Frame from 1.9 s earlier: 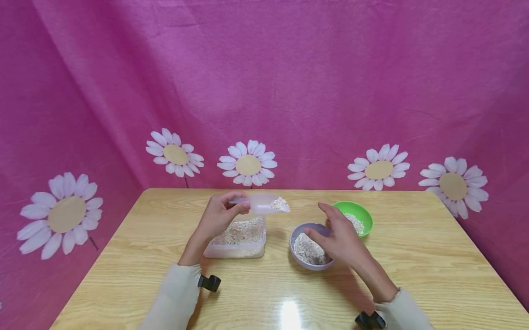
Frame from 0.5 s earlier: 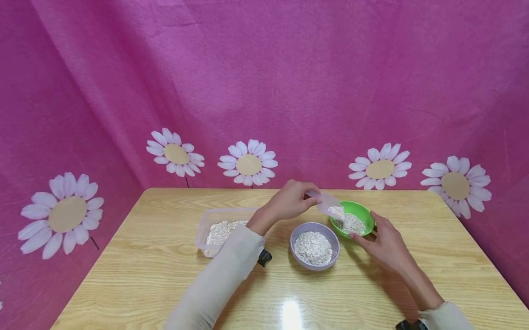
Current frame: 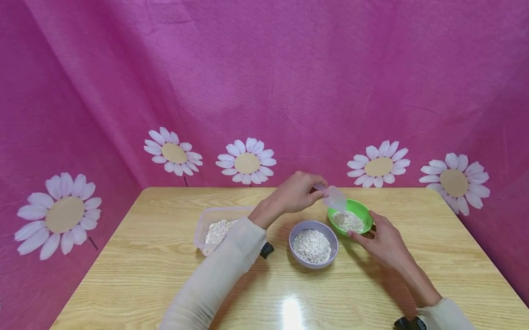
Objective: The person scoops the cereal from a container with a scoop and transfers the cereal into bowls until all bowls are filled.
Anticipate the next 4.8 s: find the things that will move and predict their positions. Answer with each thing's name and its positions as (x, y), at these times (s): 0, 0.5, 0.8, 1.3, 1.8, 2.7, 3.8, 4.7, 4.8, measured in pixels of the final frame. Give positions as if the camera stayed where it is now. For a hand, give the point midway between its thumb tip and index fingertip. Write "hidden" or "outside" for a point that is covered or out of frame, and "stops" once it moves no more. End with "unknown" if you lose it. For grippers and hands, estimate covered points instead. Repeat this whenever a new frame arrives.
translucent plastic scoop: (333, 197) (328, 196) (321, 197) (288, 198) (252, 203) (216, 214) (244, 221) (232, 218) (229, 216)
left hand: (328, 191) (321, 190) (313, 191) (281, 195) (245, 201) (212, 211) (239, 219) (224, 212) (221, 211)
right hand: (358, 219) (357, 219) (359, 216) (343, 213) (313, 214) (268, 224) (259, 226) (265, 221) (267, 220)

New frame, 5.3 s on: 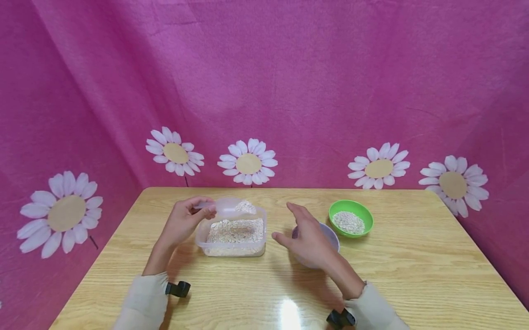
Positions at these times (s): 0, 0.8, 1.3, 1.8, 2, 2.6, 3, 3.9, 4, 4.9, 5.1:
translucent plastic scoop: (229, 209) (254, 197) (292, 195) (315, 198) (322, 200) (337, 197) (336, 197) (292, 194) (285, 195) (229, 211) (223, 215)
left hand: (221, 205) (244, 195) (281, 193) (306, 194) (314, 195) (332, 191) (330, 190) (284, 192) (277, 192) (224, 208) (218, 212)
right hand: (283, 215) (318, 211) (354, 211) (360, 217) (357, 219) (355, 220) (355, 220) (342, 214) (337, 214) (295, 221) (286, 222)

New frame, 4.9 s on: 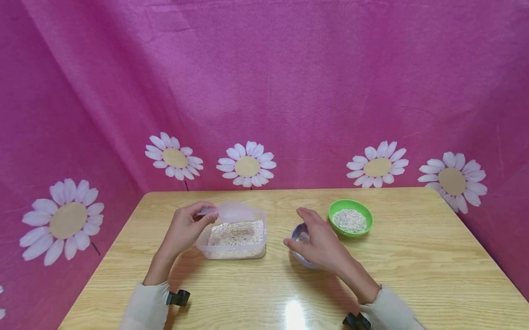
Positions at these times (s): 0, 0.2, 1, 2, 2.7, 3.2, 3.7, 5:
translucent plastic scoop: (229, 214) (223, 217) (216, 227) (241, 235) (239, 231) (225, 221) (222, 213) (299, 199)
left hand: (223, 211) (218, 215) (213, 224) (238, 233) (234, 227) (216, 218) (213, 211) (288, 197)
right hand: (294, 222) (286, 223) (261, 231) (261, 230) (264, 227) (268, 224) (270, 221) (332, 205)

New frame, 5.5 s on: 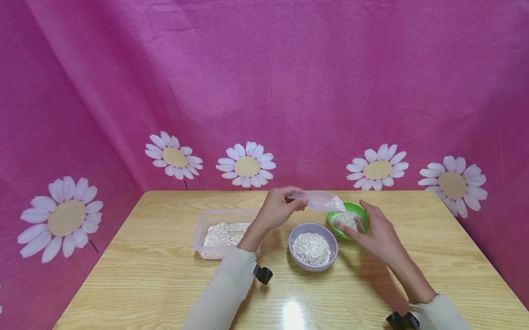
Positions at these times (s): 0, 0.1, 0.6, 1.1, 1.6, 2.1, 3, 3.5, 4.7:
translucent plastic scoop: (318, 201) (321, 201) (325, 204) (329, 199) (327, 195) (302, 195) (243, 209) (221, 220) (211, 236)
left hand: (309, 197) (312, 197) (318, 198) (323, 192) (320, 189) (292, 192) (233, 207) (214, 219) (204, 231)
right hand: (351, 211) (353, 213) (355, 219) (353, 222) (353, 222) (354, 216) (302, 217) (271, 224) (257, 230)

